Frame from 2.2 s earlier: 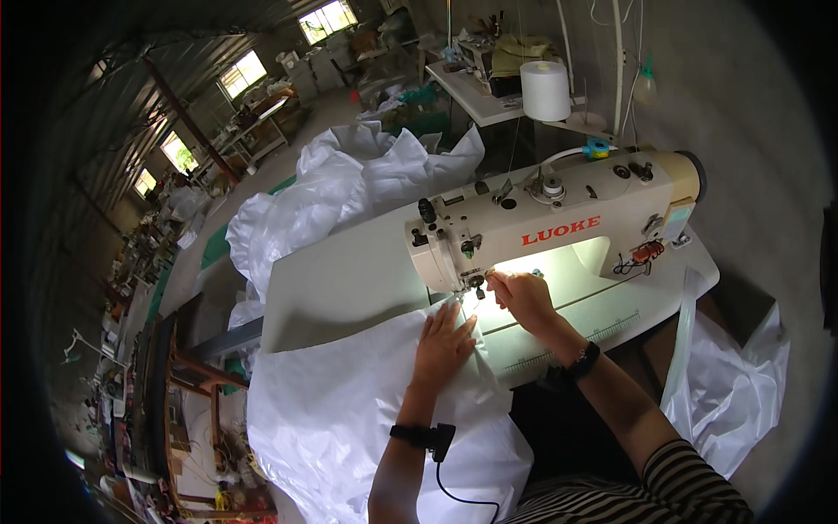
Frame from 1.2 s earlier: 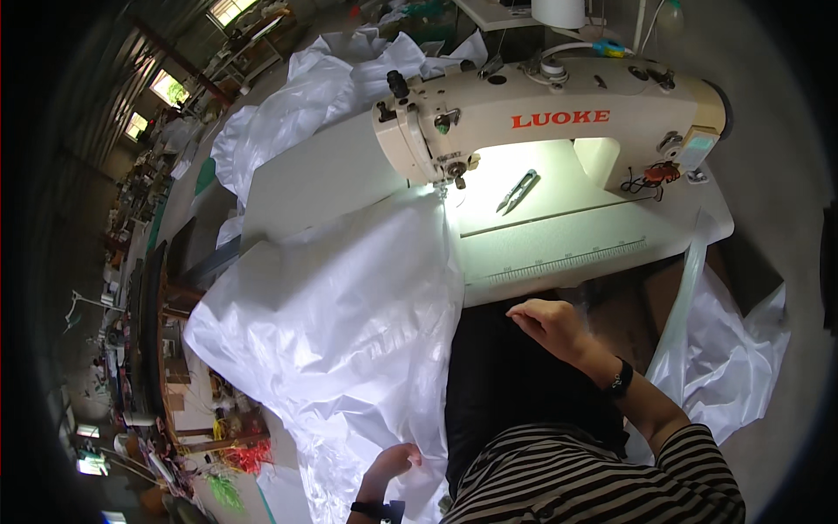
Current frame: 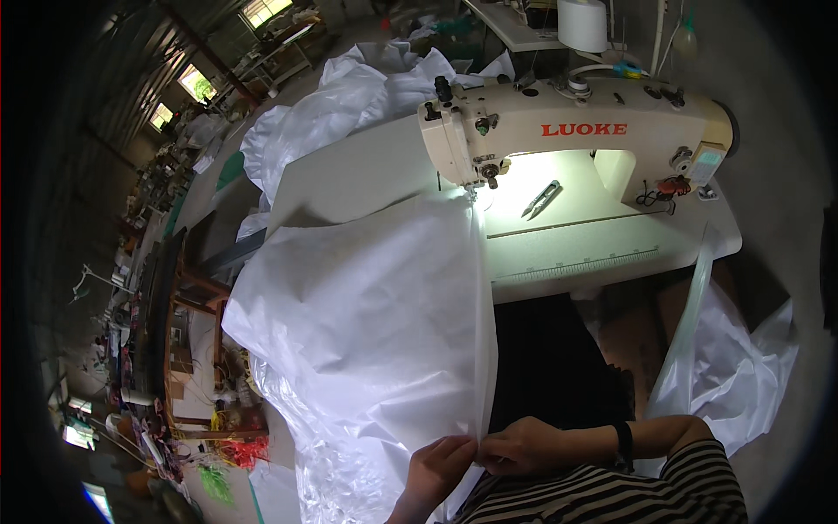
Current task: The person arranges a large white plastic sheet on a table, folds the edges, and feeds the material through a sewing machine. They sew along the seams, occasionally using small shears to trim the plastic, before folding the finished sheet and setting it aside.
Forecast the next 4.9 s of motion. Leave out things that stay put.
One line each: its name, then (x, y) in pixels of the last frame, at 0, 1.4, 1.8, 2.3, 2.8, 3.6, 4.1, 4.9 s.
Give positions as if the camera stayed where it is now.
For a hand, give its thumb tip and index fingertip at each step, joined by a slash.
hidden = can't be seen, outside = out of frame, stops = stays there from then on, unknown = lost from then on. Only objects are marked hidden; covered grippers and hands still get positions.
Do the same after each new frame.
large white plastic sheet: (373, 334) (369, 306) (355, 271) (369, 279) (373, 290) (366, 309) (363, 319) (361, 327)
left hand: (468, 457)/(473, 445) (415, 301)/(395, 277) (400, 227)/(387, 205) (455, 383)/(447, 337) (460, 387)/(429, 337) (432, 400)/(433, 387) (443, 442)/(439, 432) (380, 442)/(375, 438)
right hand: (486, 470)/(486, 460) (500, 317)/(497, 281) (485, 255)/(486, 234) (488, 338)/(484, 328) (481, 360)/(477, 341) (492, 394)/(489, 381) (467, 457)/(457, 452) (477, 430)/(468, 425)

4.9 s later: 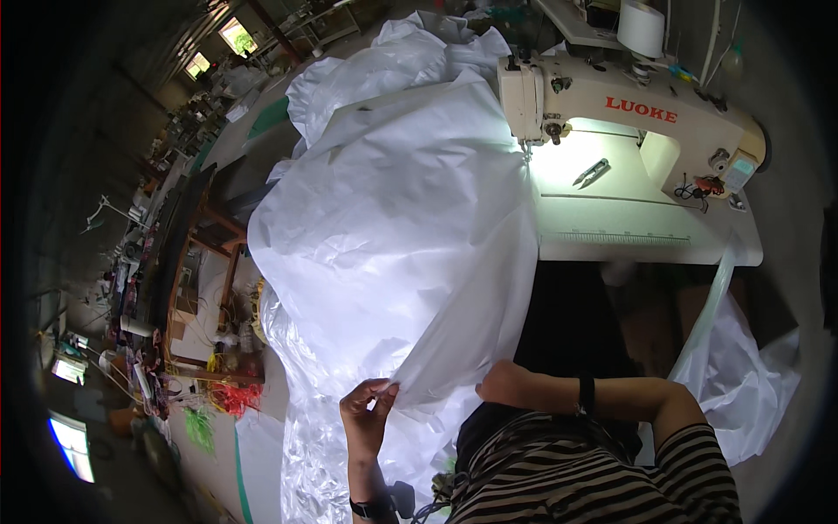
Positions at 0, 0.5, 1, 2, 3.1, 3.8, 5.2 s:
large white plastic sheet: (393, 269) (389, 276) (396, 272) (402, 229) (417, 237) (406, 228) (411, 217)
left hand: (395, 390)/(390, 384) (463, 428)/(470, 417) (472, 430)/(478, 416) (503, 438)/(514, 426) (442, 366)/(435, 352) (373, 280)/(376, 293) (401, 225)/(394, 229)
right hand: (490, 395)/(481, 389) (485, 449)/(470, 439) (486, 464)/(467, 460) (524, 246)/(527, 232) (546, 329)/(550, 290) (529, 236)/(528, 219) (527, 232)/(525, 205)

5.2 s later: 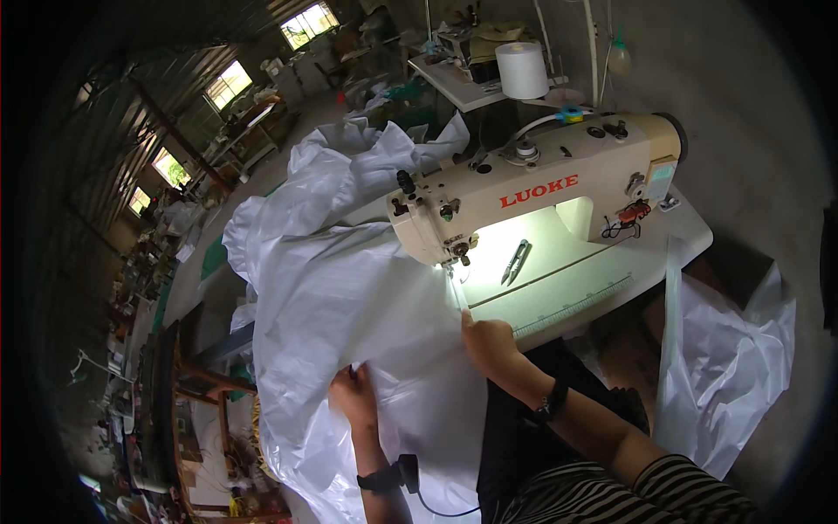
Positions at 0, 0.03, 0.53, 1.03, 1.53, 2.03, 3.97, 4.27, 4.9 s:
large white plastic sheet: (367, 360) (367, 359) (363, 365) (357, 379) (327, 353) (283, 321) (342, 380) (342, 361) (368, 382)
left hand: (360, 371)/(356, 375) (361, 366)/(358, 370) (362, 353)/(357, 352) (518, 433)/(515, 411) (376, 411)/(382, 401) (279, 362)/(289, 353) (225, 378)/(220, 351) (337, 486)/(348, 475) (519, 426)/(528, 397)
right hand: (477, 334)/(467, 310) (476, 330)/(466, 306) (468, 310)/(458, 286) (474, 382)/(474, 362) (438, 400)/(431, 400) (379, 368)/(369, 360) (503, 404)/(502, 411) (495, 404)/(497, 410) (513, 432)/(516, 440)

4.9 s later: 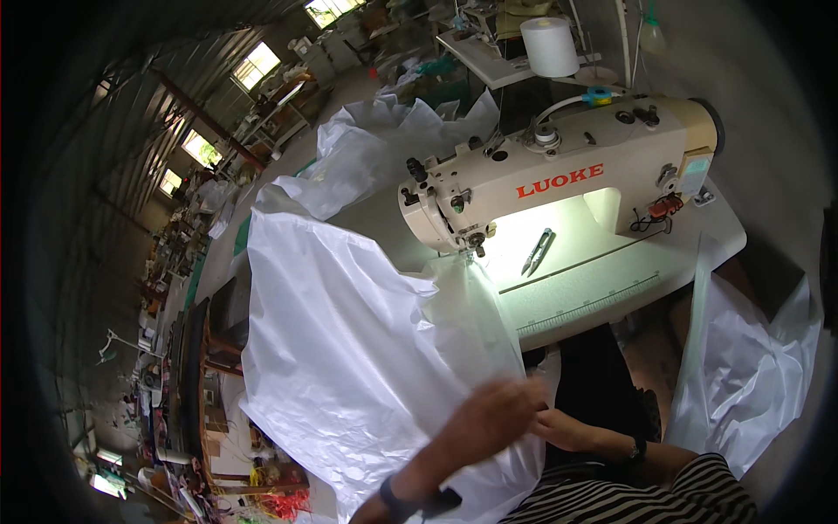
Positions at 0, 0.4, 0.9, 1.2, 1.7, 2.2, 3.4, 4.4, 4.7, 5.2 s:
left hand: (522, 424)/(534, 396) (441, 337)/(437, 308) (488, 331)/(486, 302) (492, 331)/(488, 302) (494, 334)/(492, 305) (482, 307)/(480, 286) (474, 301)/(479, 283) (459, 293)/(468, 280) (453, 286)/(462, 275) (458, 308)/(467, 292)
right hand: (520, 426)/(524, 434) (519, 432)/(526, 441) (522, 390)/(517, 383) (522, 393)/(520, 380) (522, 373)/(521, 349) (512, 336)/(517, 331) (494, 305)/(490, 297) (487, 319)/(479, 296) (489, 312)/(480, 288) (495, 315)/(485, 290)

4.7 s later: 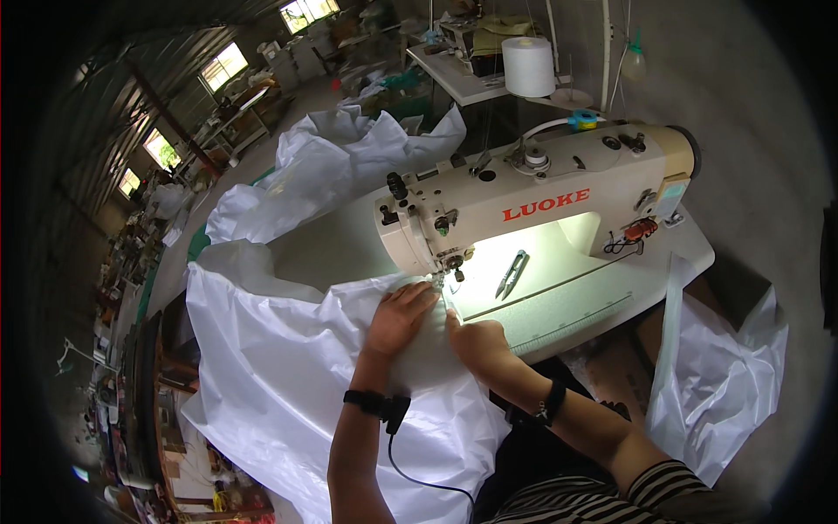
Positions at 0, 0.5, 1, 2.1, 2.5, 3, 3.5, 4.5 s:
large white plastic sheet: (334, 390) (338, 390) (348, 385) (352, 406) (346, 406) (356, 415) (362, 429) (338, 385)
left hand: (425, 309)/(435, 296) (433, 332)/(442, 315) (466, 458)/(456, 445) (461, 514)/(462, 505) (417, 513)/(423, 507) (412, 521)/(410, 515) (484, 519)/(483, 512) (488, 461)/(484, 461)
right hand: (462, 334)/(453, 310) (470, 338)/(459, 312) (510, 411)/(509, 399) outside (505, 455)/(496, 438) (509, 494)/(504, 485) outside (475, 384)/(470, 353)

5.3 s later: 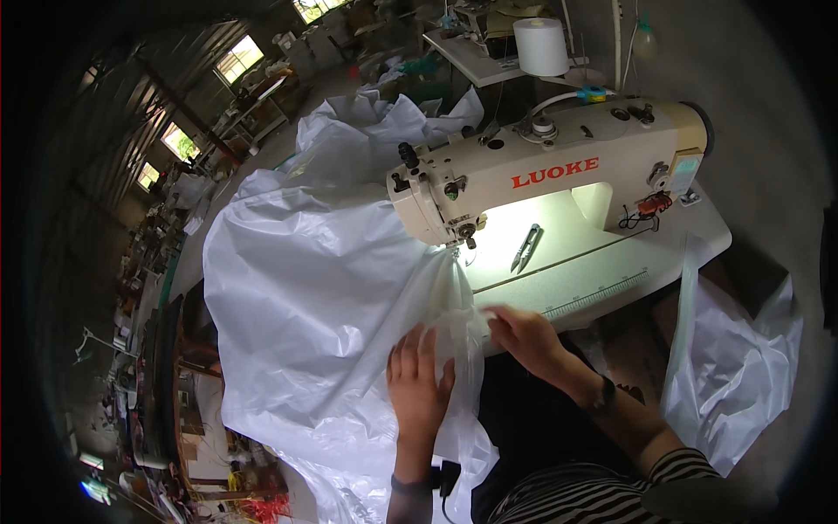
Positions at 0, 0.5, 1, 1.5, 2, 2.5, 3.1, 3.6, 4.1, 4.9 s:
large white plastic sheet: (347, 341) (356, 359) (364, 362) (374, 357) (378, 368) (367, 368) (371, 372) (361, 358) (351, 348) (361, 343)
left hand: (453, 362)/(442, 338) (399, 421)/(380, 398) (362, 423)/(325, 419) (485, 463)/(481, 453) (493, 467)/(490, 459) (466, 474)/(466, 469) (502, 475)/(508, 466) (501, 466)/(499, 466) (515, 458)/(513, 459) (516, 467)/(522, 455)
right hand: (486, 328)/(485, 314) (528, 421)/(525, 421) (459, 405)/(458, 394) (509, 446)/(503, 442) (523, 497)/(516, 486) (538, 415)/(539, 397) (522, 502)/(531, 491) (522, 436)/(508, 429) (497, 338)/(486, 307) (511, 398)/(501, 366)

